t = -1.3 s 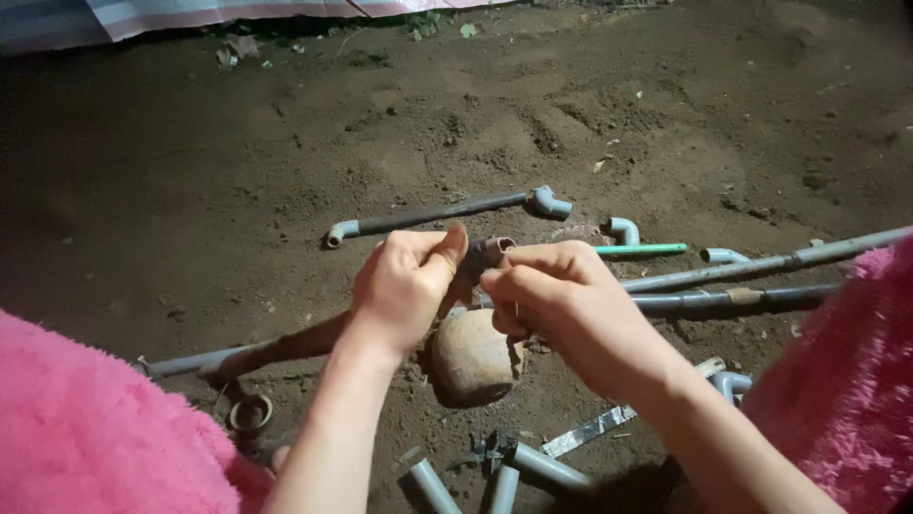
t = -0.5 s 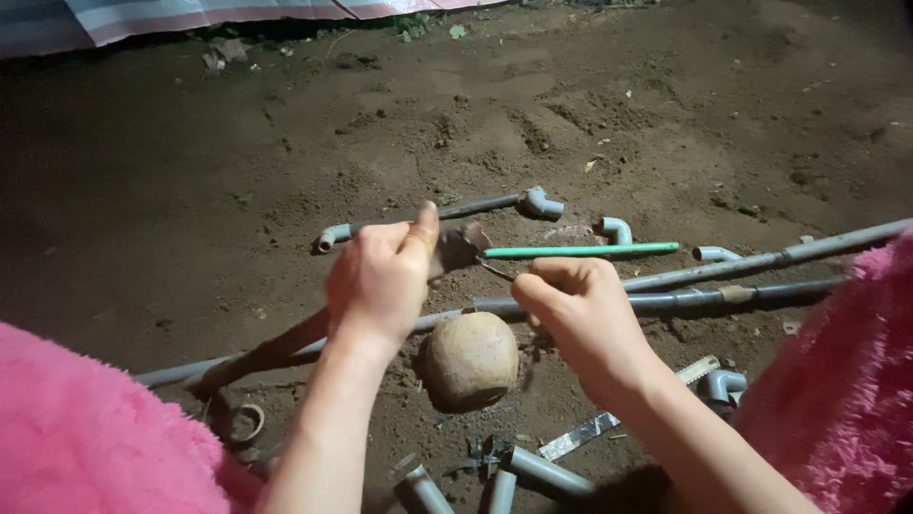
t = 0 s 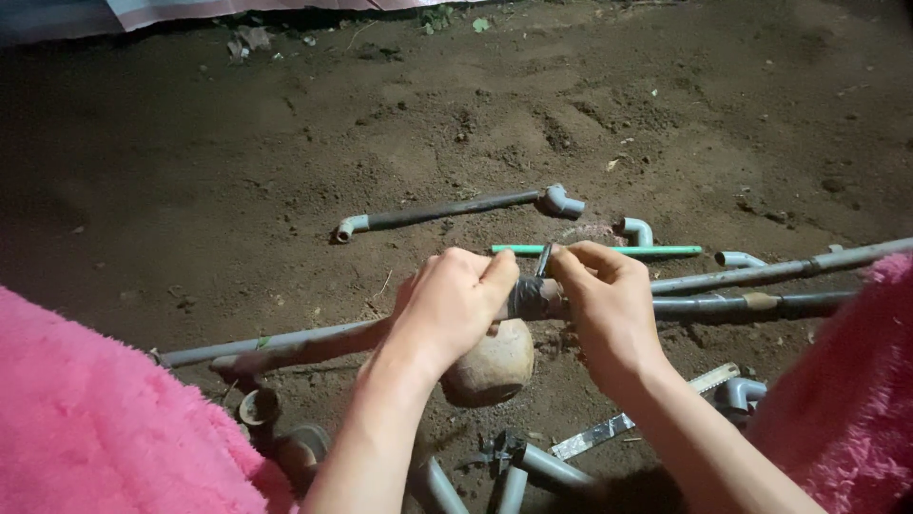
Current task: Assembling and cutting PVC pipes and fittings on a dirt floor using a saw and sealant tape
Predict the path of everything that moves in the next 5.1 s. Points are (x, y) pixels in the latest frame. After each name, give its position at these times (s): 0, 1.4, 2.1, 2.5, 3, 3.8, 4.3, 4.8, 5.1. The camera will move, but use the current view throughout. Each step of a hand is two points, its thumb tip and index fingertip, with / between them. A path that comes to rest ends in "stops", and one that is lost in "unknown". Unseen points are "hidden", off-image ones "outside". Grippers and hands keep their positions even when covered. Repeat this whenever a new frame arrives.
brown pipe with black-wrapped end: (379, 334) (354, 320) (374, 325) (344, 307) (348, 323) (358, 332) (344, 110) (419, 283) (434, 276)
black rubber strip: (545, 258) (536, 266) (576, 230) (557, 294) (519, 431) stops
left hand: (516, 257)/(507, 316) (461, 227)/(467, 280) (472, 239)/(471, 287) (415, 205)/(432, 249) (435, 220)/(451, 267) (404, 290)/(420, 310) (447, 212)/(446, 197) (450, 308)/(456, 305) (468, 299)/(486, 289)
right hand: (545, 255)/(536, 257) (549, 278)/(540, 280) (571, 258)/(564, 238) (559, 300)/(550, 303) (493, 256)/(489, 274) (518, 289)/(512, 262) (509, 317)/(508, 294) (466, 310)/(466, 359) (488, 290)/(475, 330)

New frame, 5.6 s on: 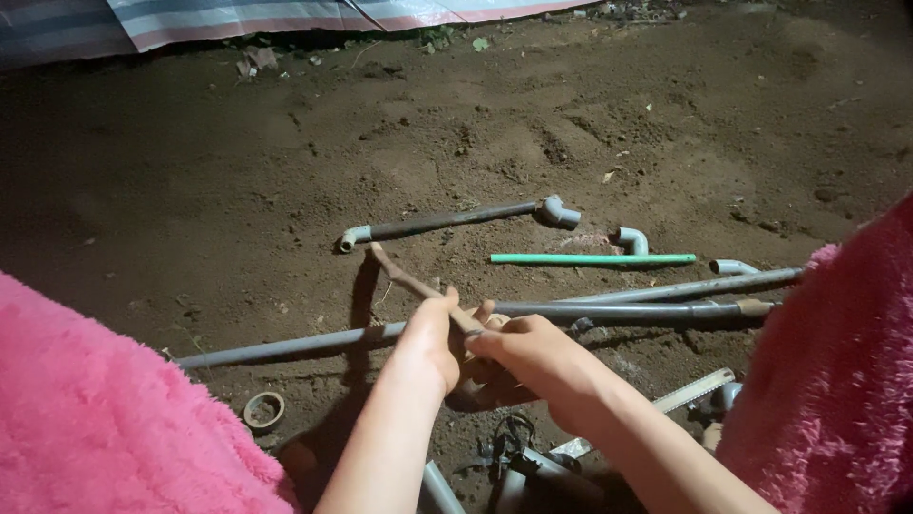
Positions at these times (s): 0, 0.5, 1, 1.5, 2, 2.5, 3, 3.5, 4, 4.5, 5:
brown pipe with black-wrapped end: (425, 291) (430, 288) (417, 290) (383, 261) (389, 285) (414, 256) (406, 276) (426, 230) (350, 286) (336, 289) (326, 264)
left hand: (456, 290)/(459, 295) (468, 299)/(490, 302) (453, 292)/(473, 293) (403, 260)/(427, 238) (418, 286)/(429, 265) (423, 282)/(430, 252) (417, 289)/(426, 267) (437, 269)/(449, 228) (355, 286)/(370, 254) (386, 250)/(394, 255) (411, 266)/(389, 259)
right hand: (470, 343)/(471, 352) (469, 325)/(495, 371) (473, 322)/(501, 363) (475, 294)/(466, 291) (472, 295)/(461, 299) (472, 308)/(458, 317) (474, 303)/(462, 301) (492, 290)/(485, 295) (483, 286)/(475, 288) (482, 275)/(479, 281) (547, 238)/(542, 248)

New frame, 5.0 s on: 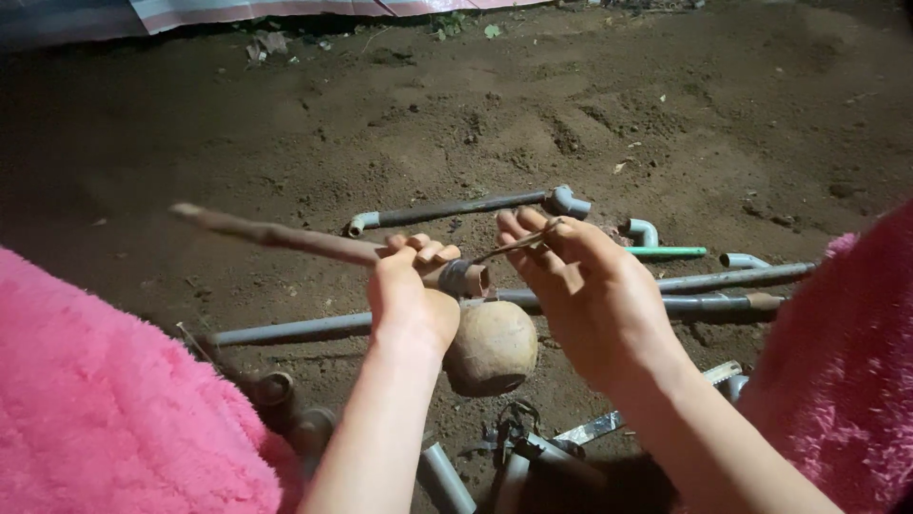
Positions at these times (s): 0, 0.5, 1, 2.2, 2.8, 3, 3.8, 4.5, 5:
brown pipe with black-wrapped end: (335, 248) (361, 276) (279, 240) (382, 276) (327, 255) (287, 250) (256, 204) (342, 279) (384, 284)
left hand: (420, 252)/(398, 245) (397, 248)/(392, 250) (393, 241)/(383, 253) (430, 265)/(431, 272) (405, 291)/(395, 275) (371, 273)/(370, 284) (352, 263)/(347, 267) (388, 257)/(405, 268) (430, 287)/(425, 271)
right hand: (561, 226)/(555, 236) (501, 297)/(508, 300) (474, 327)/(477, 335) (458, 317)/(489, 333) (475, 346)/(517, 339) (470, 352)/(501, 356) (484, 348)/(499, 359) (435, 340)/(416, 279) (480, 264)/(457, 283)

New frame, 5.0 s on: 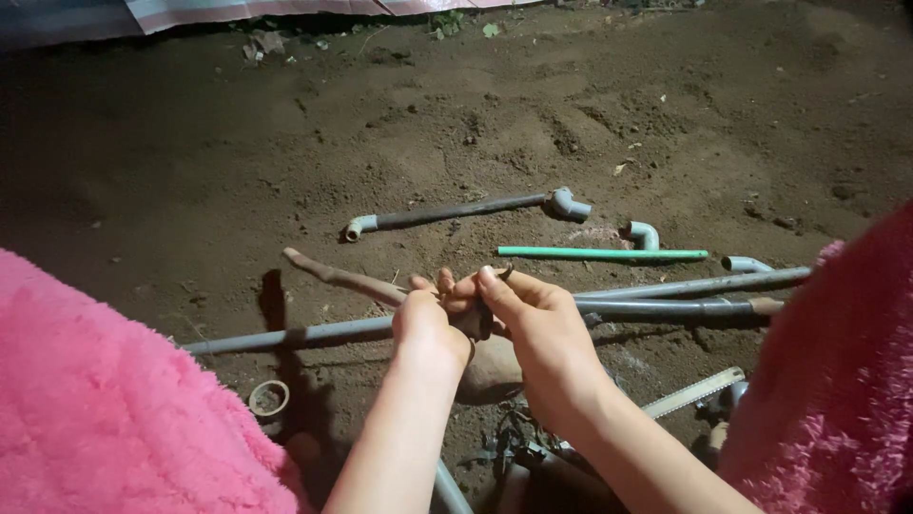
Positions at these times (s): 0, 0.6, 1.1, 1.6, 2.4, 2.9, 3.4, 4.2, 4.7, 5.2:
brown pipe with black-wrapped end: (382, 290) (353, 191) (338, 266) (355, 264) (331, 240) (342, 199) (373, 214) (329, 165) (353, 174) (369, 194)
left hand: (430, 292)/(425, 276) (421, 237)/(430, 263) (384, 249)/(421, 265) (394, 233)/(428, 244) (415, 233)/(415, 247) (428, 209)/(434, 227) (400, 202)/(435, 208) (375, 182)/(406, 165) (415, 173)/(441, 178) (431, 198)/(451, 207)
right hand: (481, 272)/(457, 292) (482, 289)/(465, 315) (461, 289)/(455, 302) (437, 295)/(445, 268) (488, 260)/(487, 297) (502, 254)/(506, 296) (520, 268)/(510, 285) (494, 274)/(481, 268) (497, 279)/(479, 258) (494, 298)/(504, 313)

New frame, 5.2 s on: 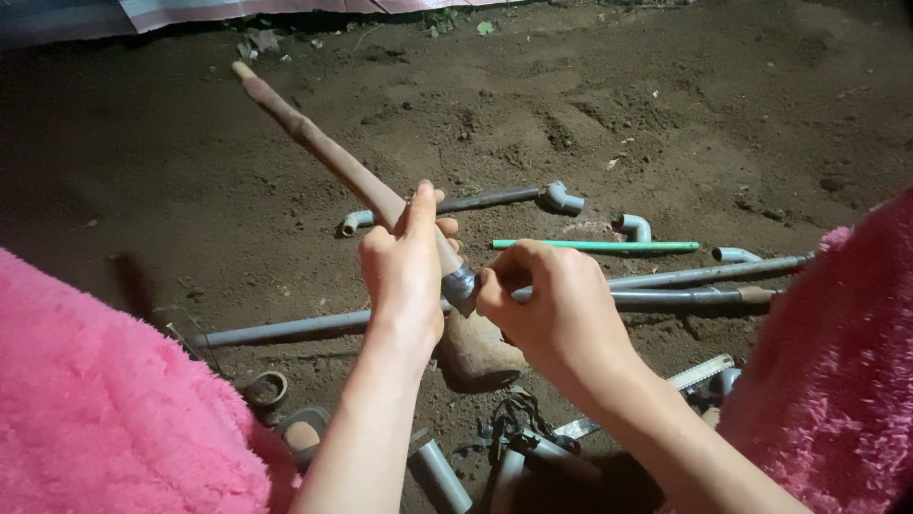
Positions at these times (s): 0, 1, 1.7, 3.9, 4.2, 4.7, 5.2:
brown pipe with black-wrapped end: (362, 183) (379, 203) (382, 220) (367, 252) (386, 273) (258, 245) (280, 263)
metal saw blade: (676, 383) (676, 383) (676, 383) (610, 266) (492, 217) (454, 205) (446, 189)
left hand: (423, 187)/(444, 196) (412, 182)/(438, 189) (422, 206)/(442, 217) (382, 239)/(416, 257) (421, 282)/(418, 265) (384, 207)/(362, 213) (401, 210)/(380, 212)
right hand: (486, 284)/(496, 299) (469, 276)/(454, 269) (476, 281)/(469, 290) (574, 317)/(556, 313) (498, 279)/(489, 265) (488, 306)/(485, 253) (500, 310)/(483, 223)

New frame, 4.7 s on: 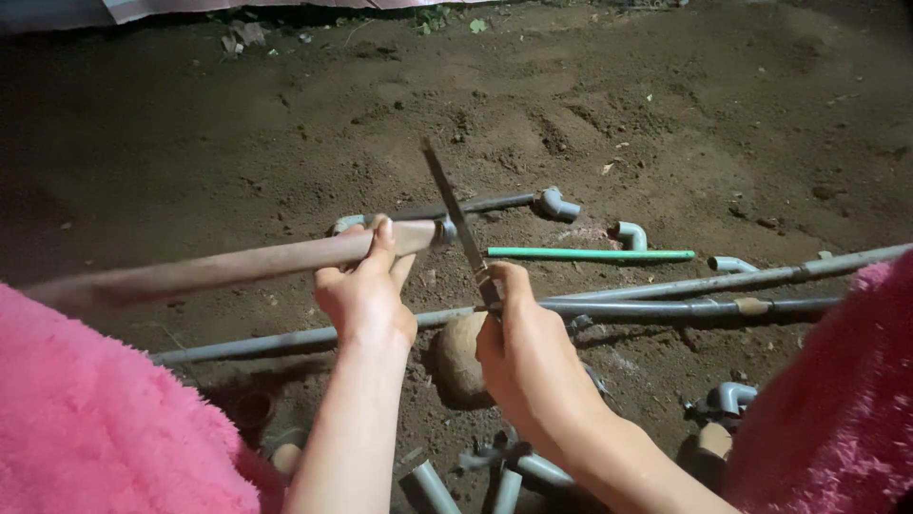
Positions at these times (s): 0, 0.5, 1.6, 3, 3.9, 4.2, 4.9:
brown pipe with black-wrapped end: (250, 264) (274, 283) (367, 354) (330, 346) (329, 346) (368, 348) (346, 342)
metal saw blade: (461, 226) (452, 208) (579, 226) (441, 227) (441, 229) (492, 238) (462, 230)
left hand: (385, 223)/(361, 228) (403, 226)/(380, 227) (494, 276)/(476, 308) (414, 246)/(421, 267) (419, 249)/(437, 271) (470, 257)/(478, 272) (439, 249)/(447, 258)
right hand: (496, 331)/(491, 273) (507, 335)/(489, 242) (536, 245)/(555, 303) (503, 378)/(474, 261) (501, 371)/(474, 263) (527, 336)/(512, 237) (534, 365)/(500, 263)

